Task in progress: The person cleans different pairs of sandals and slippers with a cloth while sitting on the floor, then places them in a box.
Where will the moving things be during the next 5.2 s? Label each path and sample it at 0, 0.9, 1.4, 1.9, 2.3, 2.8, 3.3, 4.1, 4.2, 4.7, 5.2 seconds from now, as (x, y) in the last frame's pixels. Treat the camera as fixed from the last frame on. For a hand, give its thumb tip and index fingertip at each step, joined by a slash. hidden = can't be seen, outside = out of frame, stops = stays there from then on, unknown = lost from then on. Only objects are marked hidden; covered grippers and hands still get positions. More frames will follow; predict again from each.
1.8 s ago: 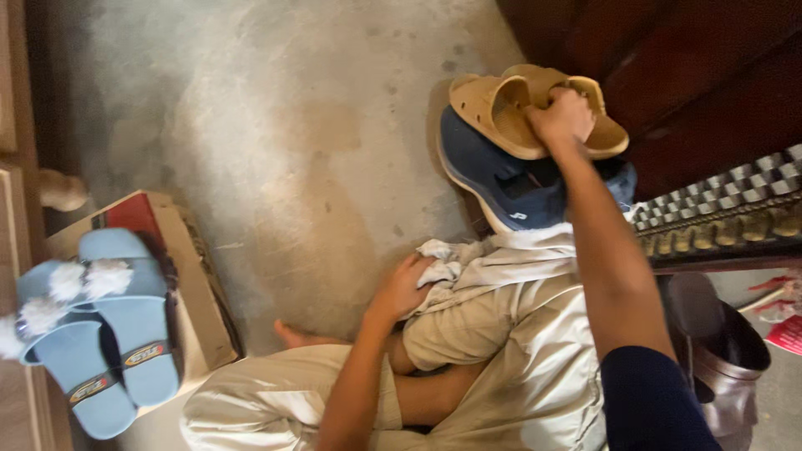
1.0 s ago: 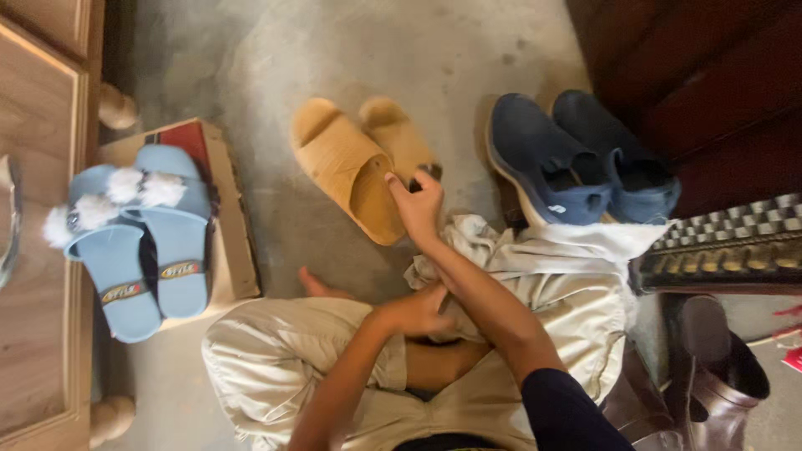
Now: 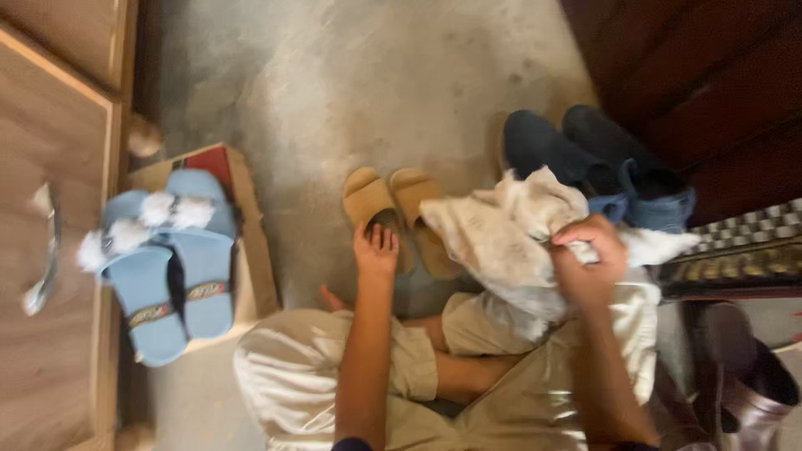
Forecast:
tan slide sandal: (373, 215) (358, 218) (366, 238) (376, 264) (382, 273) (389, 284) (404, 299) (433, 310) (396, 249) (408, 250) (414, 249)
white cleaning cloth: (520, 241) (518, 255) (474, 227) (469, 226) (442, 215) (453, 234) (450, 227) (451, 271) (421, 271) (469, 239) (477, 247)
left hand: (357, 221)/(368, 222) (342, 228)/(344, 219) (395, 238)/(408, 220) (384, 237)/(411, 221) (348, 233)/(380, 207) (400, 258)/(431, 227) (424, 278)/(452, 240) (482, 348)/(483, 257) (407, 355)/(418, 239) (376, 309)/(398, 220) (359, 284)/(407, 230)
right hand: (553, 237)/(556, 237) (547, 229)/(544, 217) (405, 244)/(401, 208) (405, 251)/(397, 238) (398, 252)/(384, 237) (437, 227)/(429, 193) (446, 252)/(446, 220) (482, 263)/(504, 251) (481, 231)/(493, 216) (445, 279)/(459, 230) (451, 243)/(491, 199)

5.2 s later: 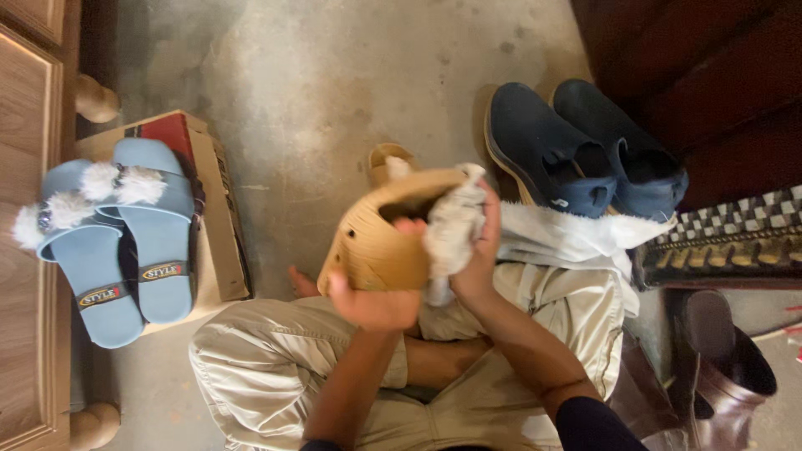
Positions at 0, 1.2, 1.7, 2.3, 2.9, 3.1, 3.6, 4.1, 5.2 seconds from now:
tan slide sandal: (388, 236) (234, 213) (341, 205) (348, 223) (382, 229) (377, 231) (368, 207) (357, 208) (369, 232)
white cleaning cloth: (461, 232) (447, 324) (403, 222) (411, 235) (451, 241) (449, 205) (410, 221) (406, 235) (417, 246)
left hand: (328, 273)/(382, 215) (167, 290)/(194, 210) (286, 240)/(319, 194) (309, 294)/(325, 228) (342, 282)/(368, 217) (323, 272)/(357, 225) (321, 229)/(343, 204) (305, 243)/(342, 191) (361, 249)/(386, 209)
right hand: (431, 229)/(474, 182) (224, 257)/(236, 196) (392, 245)/(392, 210) (409, 284)/(395, 199) (440, 268)/(424, 212) (427, 266)/(408, 214) (395, 254)/(400, 197) (394, 265)/(387, 211) (393, 248)/(424, 190)

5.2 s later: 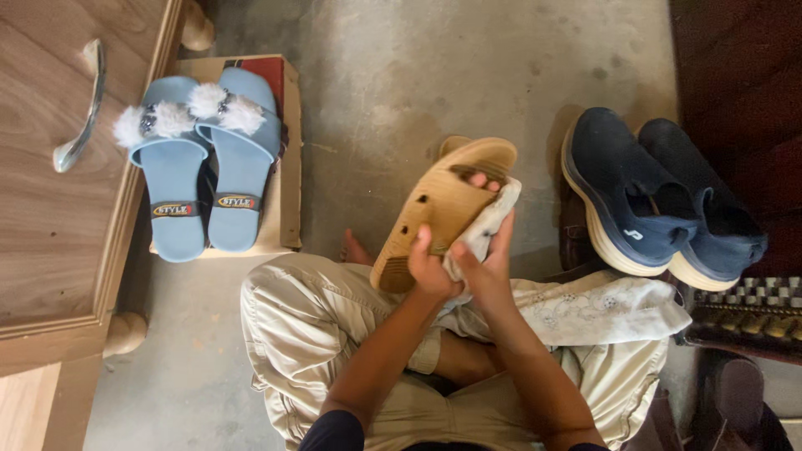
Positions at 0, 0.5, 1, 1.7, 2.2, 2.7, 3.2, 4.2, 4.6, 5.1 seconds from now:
tan slide sandal: (441, 213) (532, 189) (487, 200) (475, 202) (523, 194) (443, 183) (466, 200) (430, 197) (503, 243) (395, 177)
white cleaning cloth: (486, 238) (511, 264) (475, 258) (469, 253) (502, 254) (476, 235) (508, 239) (478, 246) (566, 258) (461, 249)
left hand: (431, 227)/(462, 196) (342, 175)/(326, 153) (442, 184)/(402, 128) (559, 331)/(563, 295) (453, 212)/(473, 211) (433, 210)/(453, 204) (451, 238)/(471, 243) (434, 249)/(451, 242) (497, 305)/(520, 278) (392, 227)/(410, 217)
right hand: (466, 234)/(505, 187) (546, 208)/(578, 181) (480, 223)/(511, 200) (476, 217)/(505, 197) (518, 210)/(552, 190) (484, 225)/(472, 209) (523, 223)/(494, 228) (482, 262)/(462, 251) (583, 245)/(579, 213) (443, 266)/(442, 220)

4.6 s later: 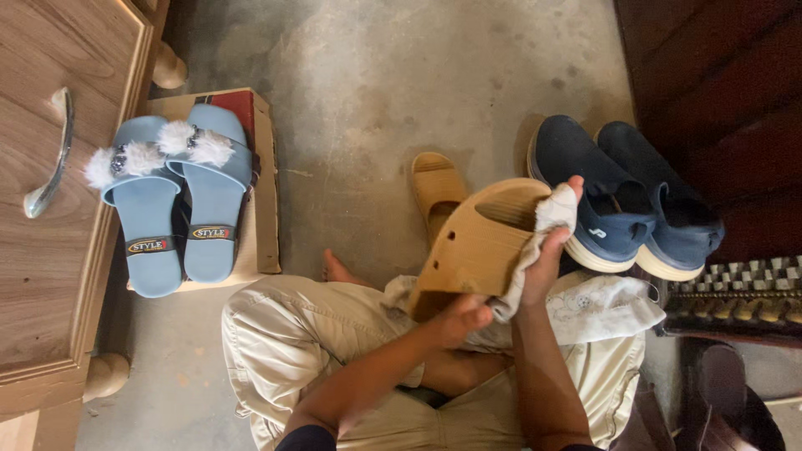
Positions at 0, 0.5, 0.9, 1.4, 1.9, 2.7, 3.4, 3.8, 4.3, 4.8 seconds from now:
tan slide sandal: (476, 248) (367, 194) (397, 200) (383, 197) (421, 228) (422, 232) (403, 230) (438, 244) (415, 233) (394, 223)
white cleaning cloth: (536, 257) (433, 258) (489, 240) (425, 261) (486, 240) (483, 225) (455, 245) (493, 234) (486, 226) (460, 244)
left hand: (475, 309)/(496, 281) (369, 242)/(387, 231) (397, 248)/(408, 243) (367, 246)/(385, 197) (433, 277)/(433, 237) (439, 288)/(445, 247) (428, 275)/(447, 241) (442, 294)/(461, 262) (414, 271)/(445, 247) (389, 255)/(427, 232)
right hand: (549, 242)/(545, 212) (416, 276)/(413, 231) (510, 230)/(507, 212) (409, 270)/(403, 272) (474, 241)/(482, 223) (477, 233)/(477, 216) (456, 262)/(445, 236) (496, 241)/(494, 224) (494, 226)/(493, 214) (463, 241)/(462, 230)

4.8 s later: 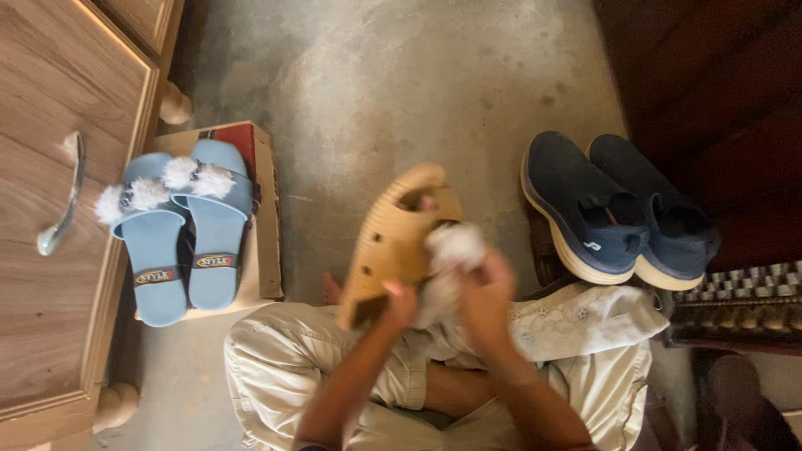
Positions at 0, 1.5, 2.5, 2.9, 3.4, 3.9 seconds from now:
tan slide sandal: (391, 244) (423, 259) (415, 263) (365, 238) (358, 230) (414, 240)
white cleaning cloth: (451, 263) (488, 252) (478, 254) (440, 282) (425, 292) (462, 278)
left hand: (387, 276)/(425, 252) (396, 297)/(420, 230) (405, 312)/(417, 219) (329, 297)/(350, 203) (285, 267)/(332, 198) (333, 259)/(394, 210)
right hand: (454, 260)/(452, 250) (492, 249)/(496, 239) (466, 255)/(466, 246) (438, 277)/(436, 260) (412, 300)/(407, 289) (453, 276)/(453, 272)

